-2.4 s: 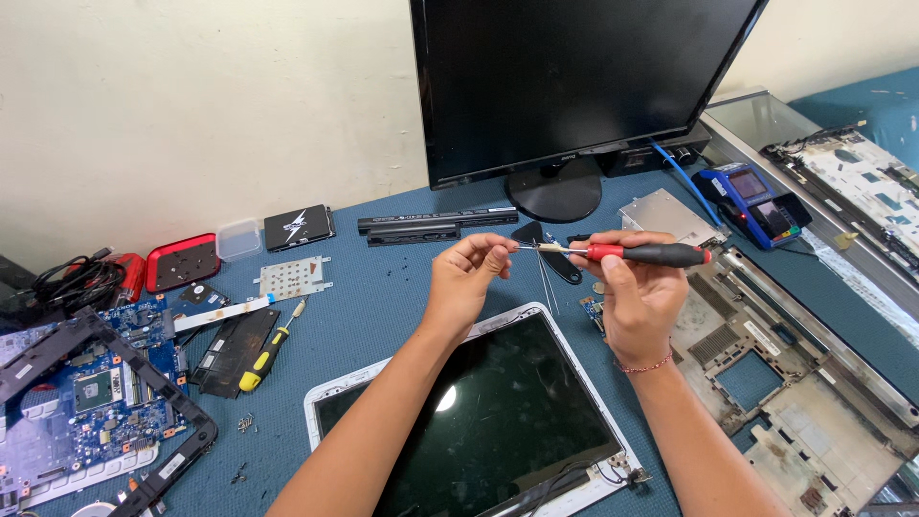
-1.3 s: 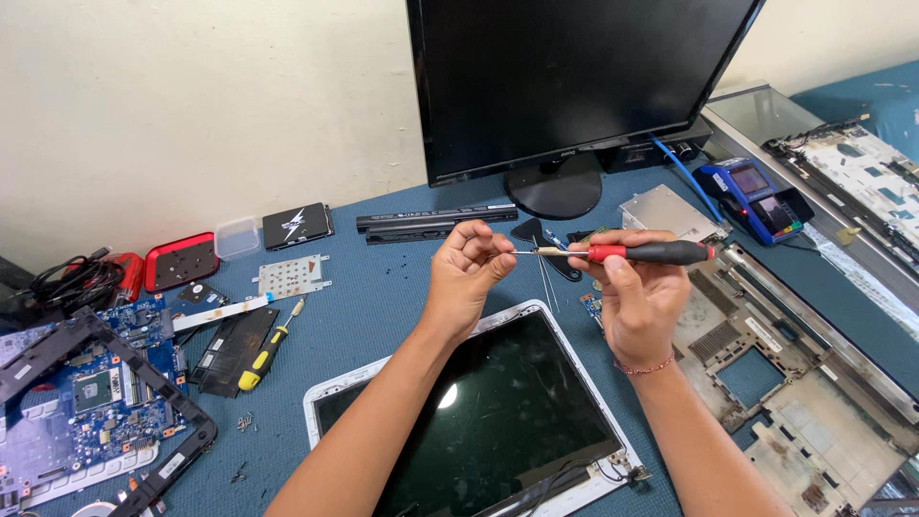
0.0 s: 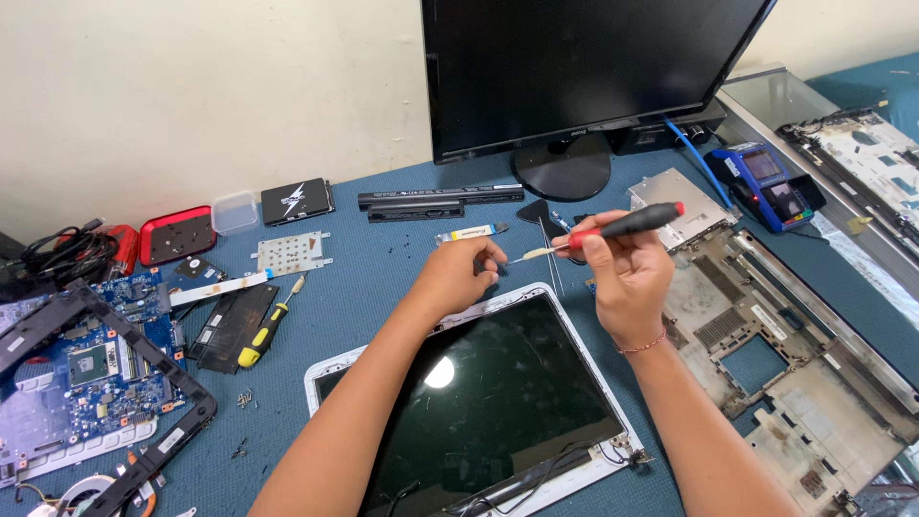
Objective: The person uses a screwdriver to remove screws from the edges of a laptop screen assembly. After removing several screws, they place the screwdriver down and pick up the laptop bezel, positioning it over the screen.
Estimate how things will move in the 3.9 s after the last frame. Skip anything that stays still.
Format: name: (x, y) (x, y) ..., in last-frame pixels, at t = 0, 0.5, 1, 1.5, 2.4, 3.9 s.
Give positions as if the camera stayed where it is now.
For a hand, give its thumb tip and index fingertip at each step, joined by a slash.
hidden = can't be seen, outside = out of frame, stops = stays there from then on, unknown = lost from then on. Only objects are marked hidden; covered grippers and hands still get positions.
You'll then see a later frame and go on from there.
red and black screwdriver: (615, 230) (551, 247) (547, 248) (541, 250) (535, 243) (524, 253)
left hand: (493, 278)/(500, 263) (499, 300)/(501, 292) (499, 301)/(501, 296) (498, 299)/(500, 297) (543, 240)/(551, 225) (537, 233)/(551, 213)
right hand: (590, 234)/(600, 225) (536, 264)/(537, 230) (531, 264)/(534, 230) (527, 268)/(529, 235) (519, 275)/(520, 266) (517, 275)/(522, 264)

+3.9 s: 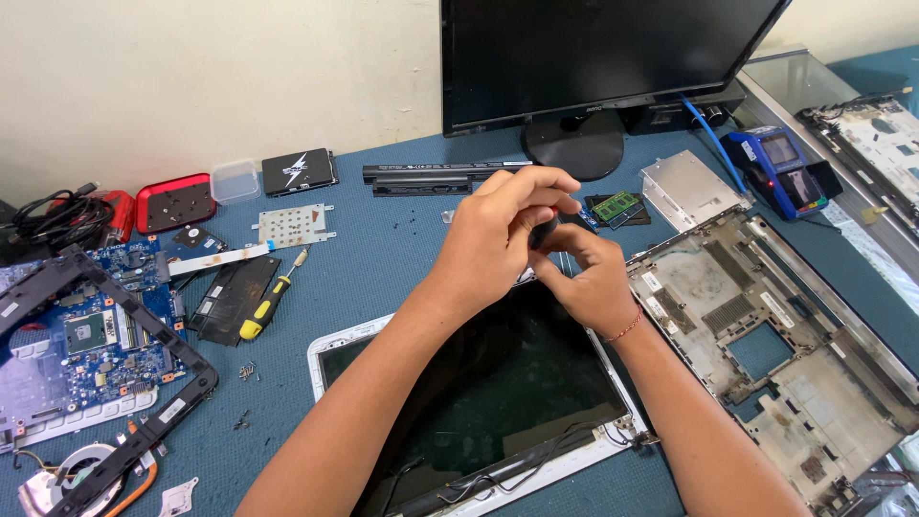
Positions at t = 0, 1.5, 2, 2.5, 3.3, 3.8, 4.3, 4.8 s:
red and black screwdriver: (541, 231) (541, 235) (541, 236) (544, 242) (589, 208) (611, 203) (611, 203) (623, 202)
left hand: (559, 210)/(576, 189) (562, 209)/(571, 200) (556, 210)/(565, 210) (570, 220)/(554, 194) (513, 230)/(535, 200) (527, 240)/(530, 229) (529, 235)/(526, 229) (535, 224)/(533, 222)
right hand: (531, 255)/(537, 243) (526, 255)/(534, 245) (532, 251)/(539, 243) (521, 256)/(542, 246) (572, 224)/(580, 178) (597, 214)/(616, 170) (595, 215)/(614, 171) (604, 211)/(625, 171)

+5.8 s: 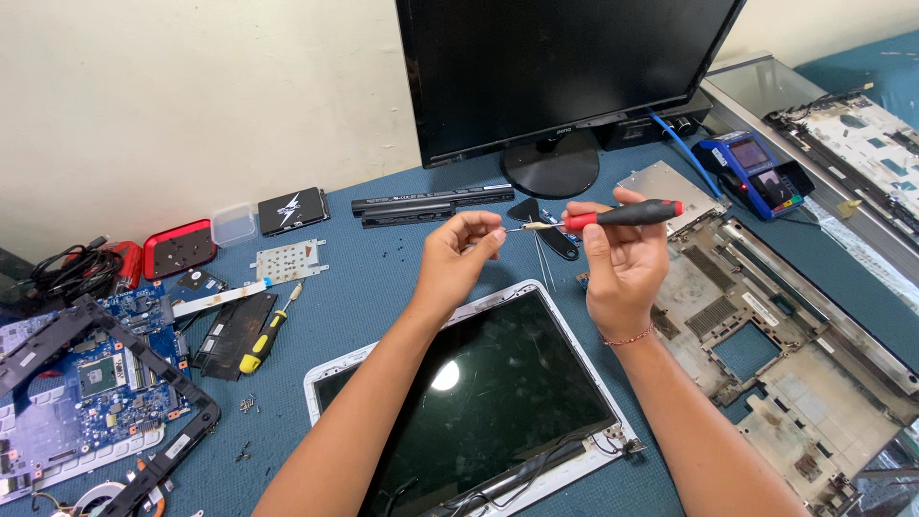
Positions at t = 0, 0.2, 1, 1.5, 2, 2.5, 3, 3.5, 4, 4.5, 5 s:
red and black screwdriver: (606, 218) (606, 219) (611, 217) (612, 216) (610, 220) (605, 229) (618, 224) (581, 228) (568, 233) (688, 332) (687, 373)
left hand: (503, 234)/(499, 218) (504, 233)/(497, 216) (505, 236)/(493, 211) (504, 234)/(494, 210) (502, 233)/(493, 210) (501, 230)/(491, 208) (509, 239)/(501, 210) (510, 308)/(509, 285) (510, 312)/(509, 291) (547, 407)/(567, 372) (544, 416)/(559, 386)
right hand: (592, 224)/(618, 194) (594, 225)/(619, 194) (599, 221)/(626, 194) (602, 221)/(630, 194) (599, 221)/(623, 204) (585, 222)/(623, 216) (600, 216)/(634, 216) (560, 233)/(589, 218) (549, 245)/(574, 226) (660, 339)/(694, 317) (654, 389)/(689, 364)

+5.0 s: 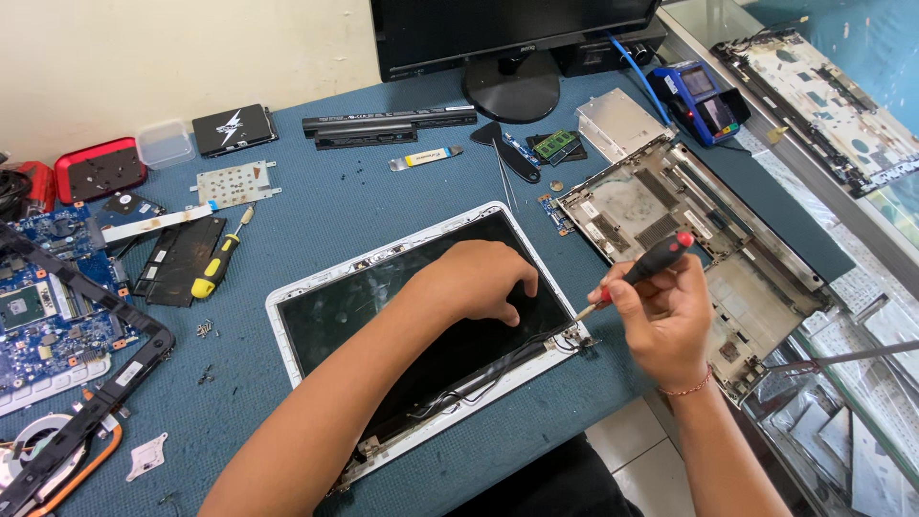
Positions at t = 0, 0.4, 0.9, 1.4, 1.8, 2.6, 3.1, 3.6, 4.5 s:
red and black screwdriver: (643, 267) (613, 296) (605, 303) (602, 311) (598, 305) (599, 306) (596, 311) (607, 302) (615, 311)
left hand: (513, 320)/(526, 293) (532, 345)/(538, 306) (534, 346)/(542, 303) (637, 356)/(635, 312) (612, 305)/(640, 301) (618, 302)/(644, 305) (621, 310)/(635, 299) (636, 332)/(640, 269) (628, 318)/(647, 280)
right hand: (615, 283)/(645, 259) (583, 310)/(612, 286) (579, 320)/(610, 292) (568, 315)/(591, 314) (573, 318)/(589, 321) (568, 322)/(586, 315) (564, 336)/(588, 312) (566, 323)/(592, 320) (566, 310)/(594, 317)

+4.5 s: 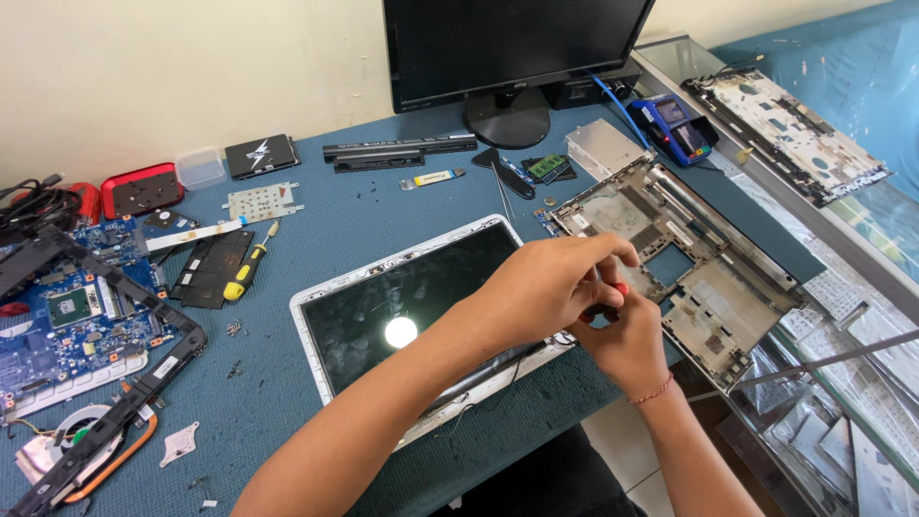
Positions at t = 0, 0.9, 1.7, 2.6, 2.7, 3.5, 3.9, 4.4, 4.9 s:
red and black screwdriver: (607, 297) (594, 286) (383, 235) (405, 242) (404, 244) (401, 246) (404, 237) (345, 215) (328, 231)
left hand: (617, 296)/(631, 261) (601, 292)/(623, 266) (318, 279)/(316, 273) (306, 286)/(305, 279) (306, 286)/(305, 277) (311, 288)/(312, 277) (313, 287)/(316, 276) (306, 311)/(307, 293) (323, 316)/(318, 299)
right hand: (565, 305)/(590, 310) (561, 322)/(580, 313) (358, 258)/(368, 238) (384, 252)/(399, 239) (383, 253)/(398, 240) (380, 257)/(393, 243) (385, 245)/(397, 235) (329, 230)/(331, 219) (316, 246)/(319, 237)

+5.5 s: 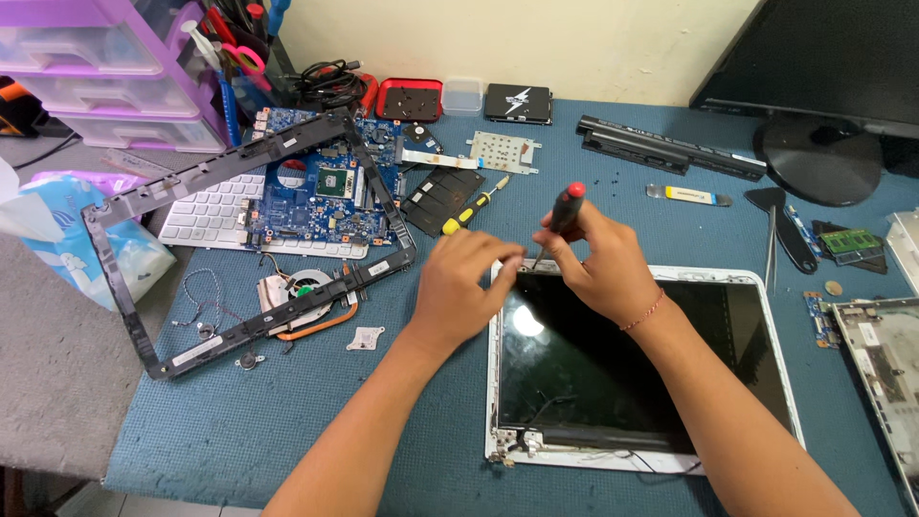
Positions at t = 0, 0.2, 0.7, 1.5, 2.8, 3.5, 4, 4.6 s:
left hand: (521, 260)/(522, 252) (559, 236)/(541, 203) (607, 193)/(594, 194) (599, 197)/(597, 173) (573, 188)/(595, 187) (584, 199)/(584, 176) (595, 205)/(597, 168) (578, 197)/(597, 192)
right hand: (539, 235)/(548, 226) (538, 232)/(551, 223) (537, 244)/(560, 237) (537, 249)/(560, 238) (557, 240)/(555, 224) (543, 252)/(559, 213) (541, 242)/(564, 226) (546, 245)/(551, 230)

